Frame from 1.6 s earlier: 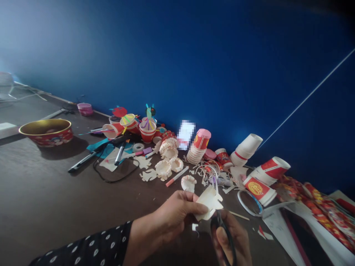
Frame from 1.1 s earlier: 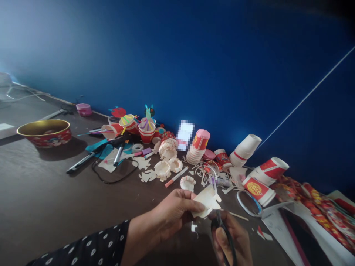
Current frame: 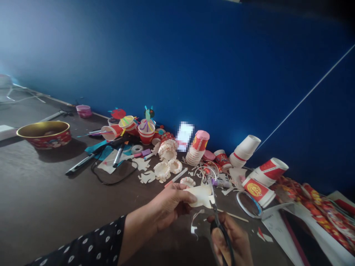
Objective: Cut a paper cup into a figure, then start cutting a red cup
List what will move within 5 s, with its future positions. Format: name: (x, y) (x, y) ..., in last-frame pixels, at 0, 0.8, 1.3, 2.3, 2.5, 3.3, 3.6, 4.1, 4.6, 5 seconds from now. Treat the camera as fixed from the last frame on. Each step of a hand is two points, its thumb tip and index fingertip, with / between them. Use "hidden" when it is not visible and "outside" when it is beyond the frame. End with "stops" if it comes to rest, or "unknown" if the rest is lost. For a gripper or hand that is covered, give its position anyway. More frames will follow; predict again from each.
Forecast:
white paper cup piece: (200, 196) (198, 193) (197, 192) (185, 177) (185, 176) (188, 182) (192, 189) (194, 193) (194, 191) (193, 187)
black-handled scissors: (217, 219) (216, 220) (214, 221) (206, 221) (205, 221) (206, 220) (210, 219) stops
left hand: (197, 200)/(192, 191) (192, 195)/(192, 190) (202, 198)/(200, 201) (193, 181)/(190, 180) (192, 180)/(189, 179) (194, 188)/(191, 188) (198, 195)/(196, 197) (202, 200)/(201, 197) (200, 199)/(198, 196) (197, 196)/(195, 193)
right hand: (214, 228)/(208, 225) (212, 228)/(207, 227) (209, 228)/(204, 224) (202, 233)/(198, 227) (199, 234)/(198, 227) (199, 231)/(199, 226) (206, 232)/(200, 223) (210, 231)/(202, 221) (210, 229)/(204, 226) (210, 229)/(204, 227)

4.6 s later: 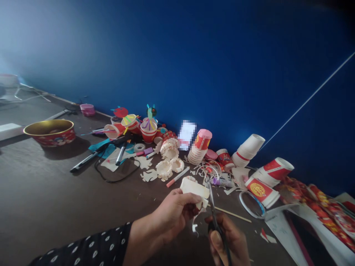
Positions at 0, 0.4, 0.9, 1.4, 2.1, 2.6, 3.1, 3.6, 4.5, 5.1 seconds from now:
white paper cup piece: (196, 191) (195, 187) (195, 186) (196, 188) (196, 187) (198, 182) (198, 182) (199, 182) (200, 183) (203, 182)
left hand: (202, 198)/(200, 195) (199, 196)/(197, 193) (200, 195)/(201, 186) (201, 197)/(200, 191) (200, 198)/(197, 195) (198, 193)/(192, 192) (197, 191)/(191, 190) (197, 189)/(191, 187) (203, 196)/(193, 193) (202, 187)/(196, 194)
right hand: (212, 230)/(206, 225) (212, 230)/(206, 227) (206, 228)/(205, 224) (208, 229)/(205, 223) (213, 230)/(206, 226) (210, 232)/(205, 229) (209, 234)/(204, 232) (209, 236)/(204, 234) (205, 229)/(202, 227) (208, 233)/(203, 232)

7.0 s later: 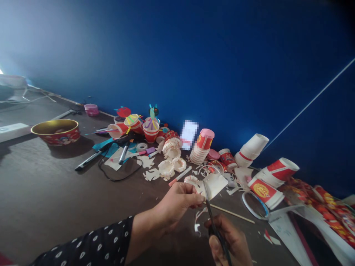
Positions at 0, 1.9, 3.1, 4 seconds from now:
white paper cup piece: (212, 186) (212, 191) (202, 183) (201, 186)
left hand: (206, 200)/(200, 202) (202, 193)/(197, 195) (202, 190)/(195, 195) (204, 198)/(201, 200)
right hand: (210, 233)/(204, 229) (207, 238)/(204, 237) (215, 237)/(207, 230) (219, 236)/(209, 229)

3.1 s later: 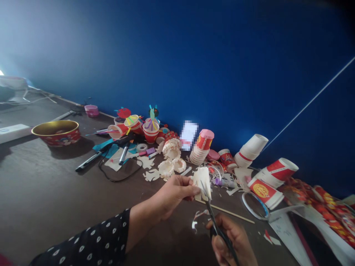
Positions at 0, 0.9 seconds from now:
left hand: (202, 190)/(195, 195) (204, 198)/(201, 201)

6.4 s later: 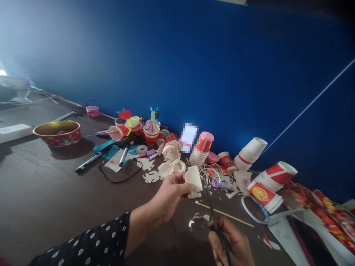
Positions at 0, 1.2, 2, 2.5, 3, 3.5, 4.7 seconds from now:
white paper cup piece: (194, 181) (201, 186) (201, 186) (201, 187) stops
left hand: (197, 187)/(196, 183) (203, 193)/(195, 194) (204, 193)/(195, 194) (204, 194)/(194, 195) (205, 194)/(195, 195) (203, 193)/(194, 193) (197, 187)/(196, 186)

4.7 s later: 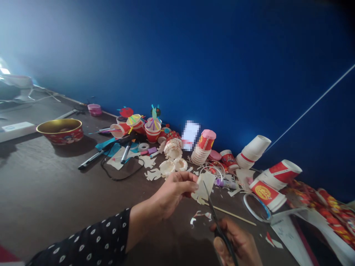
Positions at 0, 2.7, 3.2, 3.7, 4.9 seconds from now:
white paper cup piece: (205, 186) (208, 193) (208, 193) (204, 196) (209, 201)
left hand: (199, 185)/(198, 184) (208, 196)/(199, 197) (209, 197)/(199, 199) (205, 186)/(198, 189) (209, 195)/(199, 197)

